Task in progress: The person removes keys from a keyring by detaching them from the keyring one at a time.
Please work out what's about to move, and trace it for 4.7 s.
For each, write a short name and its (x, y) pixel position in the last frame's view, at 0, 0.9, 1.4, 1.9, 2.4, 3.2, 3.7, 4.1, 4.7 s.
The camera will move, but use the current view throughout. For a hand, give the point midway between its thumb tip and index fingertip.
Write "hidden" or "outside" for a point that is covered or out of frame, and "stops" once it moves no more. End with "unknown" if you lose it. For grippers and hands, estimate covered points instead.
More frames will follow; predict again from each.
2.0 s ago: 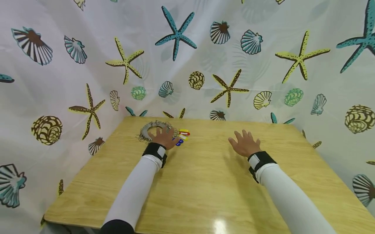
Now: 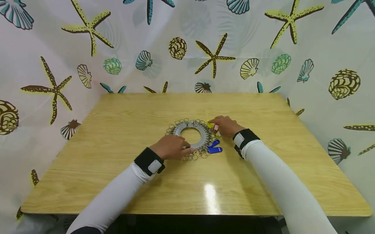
key with yellow tag: (211, 125) (208, 126) (207, 126) (203, 123) stops
left hand: (193, 147) (197, 123) (199, 126) (197, 121) (198, 123) (197, 121) stops
right hand: (214, 124) (204, 126) (201, 120) (198, 118) stops

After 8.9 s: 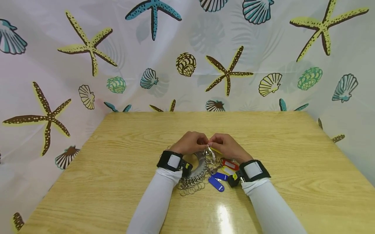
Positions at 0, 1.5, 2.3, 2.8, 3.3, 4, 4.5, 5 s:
key with yellow tag: (215, 151) (215, 152) (215, 152) (216, 150) (220, 149) (236, 144) (253, 141) (268, 140)
right hand: (208, 143) (208, 143) (209, 143) (211, 142) (215, 140) (230, 135) (247, 132) (262, 132)

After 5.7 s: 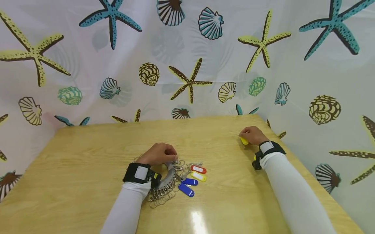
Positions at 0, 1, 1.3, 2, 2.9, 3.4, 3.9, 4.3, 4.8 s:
right hand: (239, 134) (242, 136) (242, 136) (243, 135) (219, 130) (204, 139) (192, 154) (189, 164) (188, 164)

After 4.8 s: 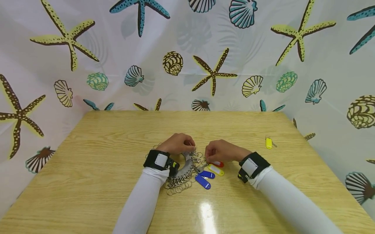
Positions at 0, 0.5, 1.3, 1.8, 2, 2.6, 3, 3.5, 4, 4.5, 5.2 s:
key with red tag: (217, 163) (214, 161) (209, 155) (207, 152) stops
right hand: (207, 157) (206, 151) (203, 146) (200, 146) (200, 145) (200, 141) stops

